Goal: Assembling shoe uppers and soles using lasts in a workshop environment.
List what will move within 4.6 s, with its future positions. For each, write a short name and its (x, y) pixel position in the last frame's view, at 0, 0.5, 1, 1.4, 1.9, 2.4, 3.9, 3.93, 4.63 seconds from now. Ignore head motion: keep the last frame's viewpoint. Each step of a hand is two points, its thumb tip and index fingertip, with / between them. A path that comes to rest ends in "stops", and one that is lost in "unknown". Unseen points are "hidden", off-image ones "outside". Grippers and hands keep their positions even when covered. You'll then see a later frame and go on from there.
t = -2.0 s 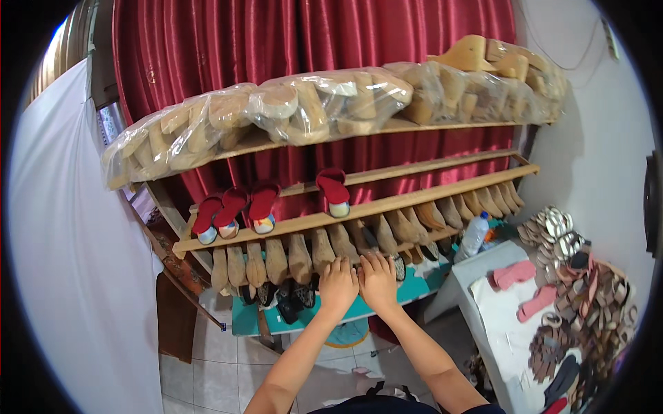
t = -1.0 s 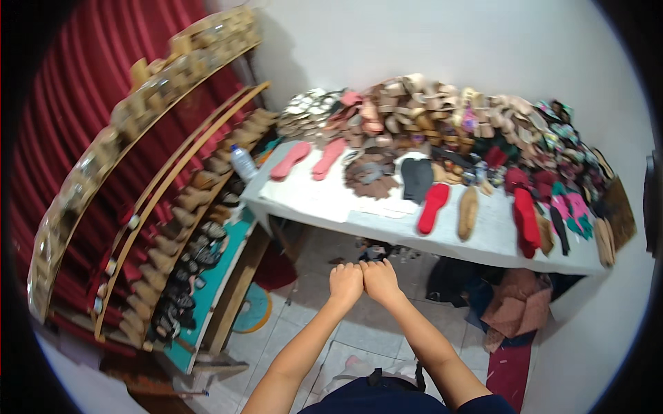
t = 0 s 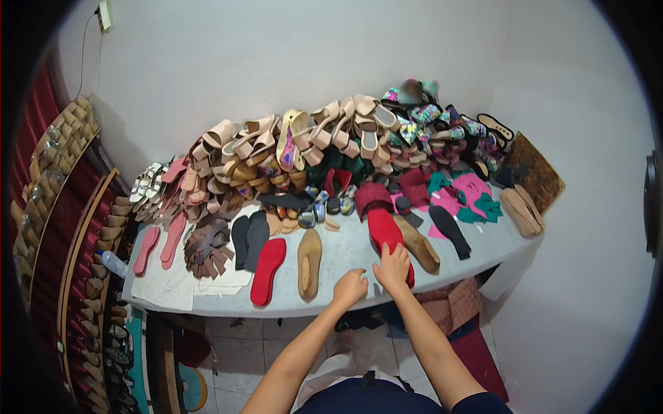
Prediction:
red insole: (390, 242) (392, 240) (358, 237) (348, 232) (353, 232) (364, 220) (345, 297) (343, 298) (326, 300)
wooden shoe last: (418, 245) (418, 245) (418, 245) (412, 236) (423, 239) (381, 217) (350, 267) (348, 267) (337, 262)
maroon sandal upper strap: (373, 197) (373, 197) (373, 197) (373, 197) (373, 197) (373, 197) (331, 226) (329, 227) (335, 242)
left hand: (365, 278)/(363, 271) (372, 249)/(373, 253) (356, 222)/(370, 234) (330, 223)/(357, 230) (337, 227)/(363, 229) (353, 216)/(377, 215) (331, 254)/(361, 261) (331, 254)/(359, 262) (334, 259)/(354, 268)
right hand: (378, 263)/(386, 244) (391, 257)/(401, 238) (360, 249)/(364, 237) (414, 247)/(421, 232) (425, 234)/(425, 228) (380, 222)/(386, 209) (340, 229)/(333, 217) (340, 232)/(332, 219) (341, 222)/(335, 219)

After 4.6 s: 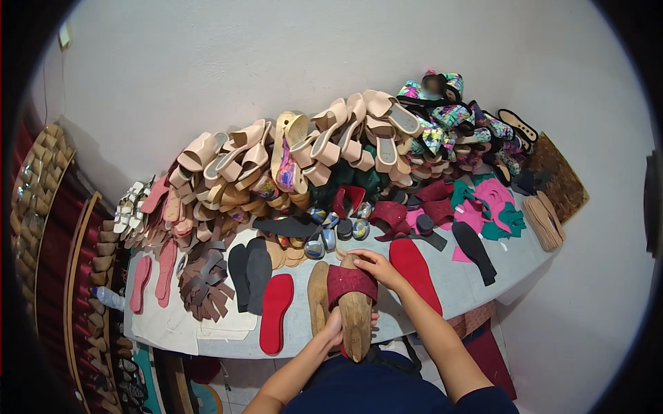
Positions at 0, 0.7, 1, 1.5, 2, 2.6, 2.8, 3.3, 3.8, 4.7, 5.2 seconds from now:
red insole: (345, 350) hidden hidden hidden hidden hidden (354, 324) (357, 315) (357, 310) (353, 320) (352, 324)
wooden shoe last: (354, 308) (355, 297) (352, 297) (356, 290) (359, 294) (362, 295) (366, 297) (370, 300) (369, 300) (365, 302) (361, 302)
maroon sandal upper strap: (351, 284) (355, 276) (349, 273) (354, 261) (356, 266) (360, 267) (361, 271) (360, 275) (363, 276) (353, 279) (355, 273)
left hand: (350, 300)/(372, 307) (341, 291)/(369, 301) (339, 287)/(368, 296) (340, 279)/(373, 291) (343, 284)/(376, 296) (350, 288)/(379, 300) (358, 289)/(382, 299) (348, 296)/(357, 290) (345, 271)/(350, 270) (341, 269)/(335, 264) (338, 258)/(345, 258)
right hand: (357, 261)/(349, 255) (359, 255)/(355, 247) (356, 254)/(352, 244) (374, 247)/(372, 242) (377, 254)/(366, 253) (380, 251)/(370, 244) (368, 249)/(366, 241) (366, 251)/(369, 247) (365, 250)/(369, 246) (360, 250)/(363, 245) (357, 251)/(359, 246)

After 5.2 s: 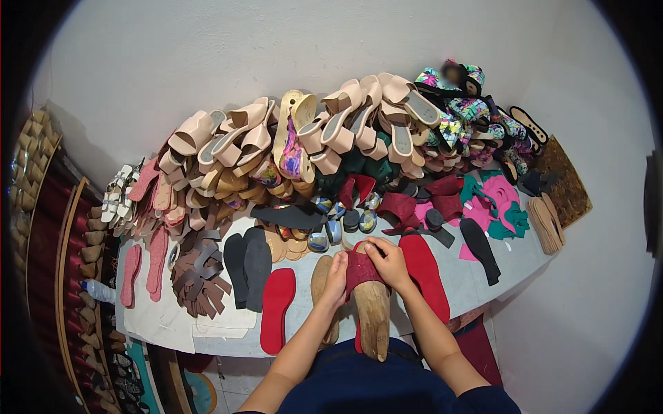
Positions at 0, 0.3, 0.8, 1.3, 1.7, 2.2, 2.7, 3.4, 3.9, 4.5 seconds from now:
left hand: (343, 252)/(351, 251) (351, 252)/(364, 248) (341, 252)/(357, 250) (348, 250)/(364, 244) (339, 274)/(342, 266) (352, 298)/(350, 288) (352, 300)/(353, 296) (345, 265)/(349, 258) (338, 262)/(352, 260) (341, 255)/(370, 258)

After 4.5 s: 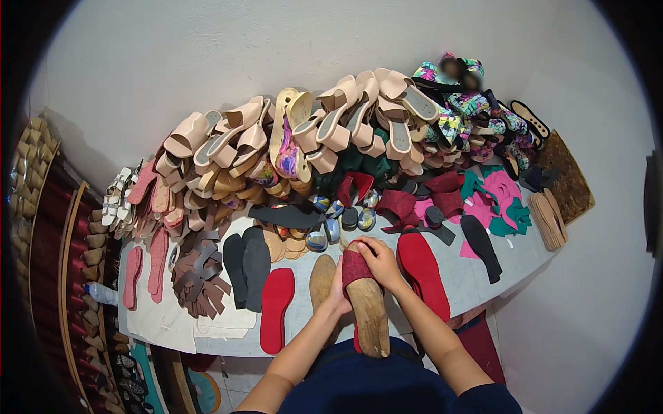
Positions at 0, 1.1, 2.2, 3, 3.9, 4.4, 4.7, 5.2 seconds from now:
red insole: (356, 329) (316, 271) (353, 270) stops
wooden shoe last: (367, 300) (376, 278) (382, 265) stops
maroon sandal upper strap: (356, 266) (296, 238) (347, 241) (346, 239) (338, 244) stops
left hand: (339, 255)/(369, 258) (269, 237)/(300, 228) (337, 272)/(326, 252) (341, 266)/(339, 255) (336, 258)/(326, 238) (349, 266)/(349, 258) (341, 266)/(342, 261) (340, 262)/(344, 261)
right hand: (360, 247)/(361, 240) (377, 297)/(385, 265) (362, 263)/(356, 251) (360, 264)/(355, 254) (353, 269)/(349, 260) (362, 264)/(358, 259) (361, 265)/(360, 269) (358, 272)/(356, 281)

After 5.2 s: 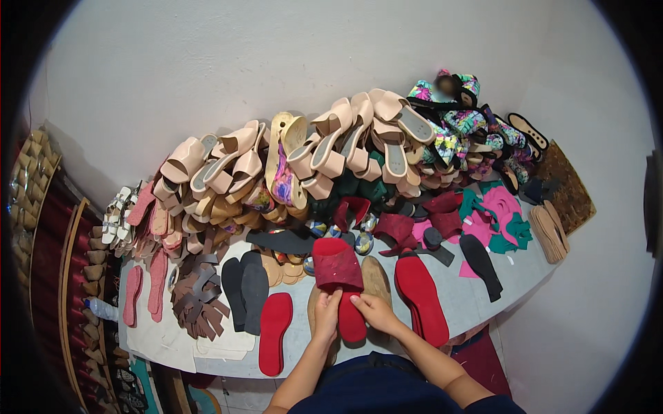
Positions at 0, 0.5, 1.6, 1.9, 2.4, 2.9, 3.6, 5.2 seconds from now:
red insole: (346, 296) (352, 293) (453, 267) (476, 271) (478, 275) (481, 275) (476, 290) (474, 290)
maroon sandal upper strap: (338, 268) (348, 263) (466, 252) (486, 259) (470, 266) (471, 269) (466, 278) (487, 282)
left hand: (337, 288)/(341, 287) (325, 292)/(355, 288) (443, 285)/(453, 277) (462, 287)/(468, 281) (479, 290)/(474, 284) (482, 290)/(477, 286) (478, 297)/(473, 288) (483, 300)/(474, 297)
right hand: (355, 298)/(354, 306) (366, 295)/(352, 298) (485, 270)/(483, 259) (500, 233)/(497, 228) (483, 248)/(485, 242) (489, 236)/(485, 222) (476, 254)/(477, 236) (483, 233)/(471, 246)

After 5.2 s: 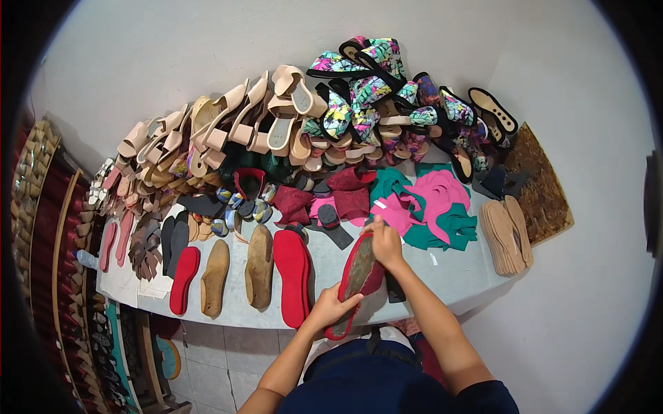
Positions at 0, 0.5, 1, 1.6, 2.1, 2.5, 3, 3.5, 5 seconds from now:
red insole: (354, 282) (373, 292) (355, 289) (346, 294) (353, 299) (352, 298) (351, 299) (349, 295) (358, 288)
maroon sandal upper strap: (374, 277) (368, 261) (356, 258) (371, 287) (379, 295) (376, 294) (374, 292) (372, 291) (352, 270)
left hand: (361, 296)/(357, 290) (355, 311)/(344, 307) (356, 301)/(352, 294) (352, 299)/(352, 299) (361, 304)/(361, 302) (361, 303)/(361, 300) (359, 301)/(361, 299) (360, 296)/(361, 295) (366, 294)/(364, 292)
right hand: (374, 219)/(368, 232) (371, 263)/(381, 245) (362, 247)/(353, 245) (362, 262)/(347, 259) (347, 265)/(353, 261) (347, 267)/(354, 264) (347, 269)/(353, 265) (345, 268)/(345, 262) (352, 237)/(354, 229)

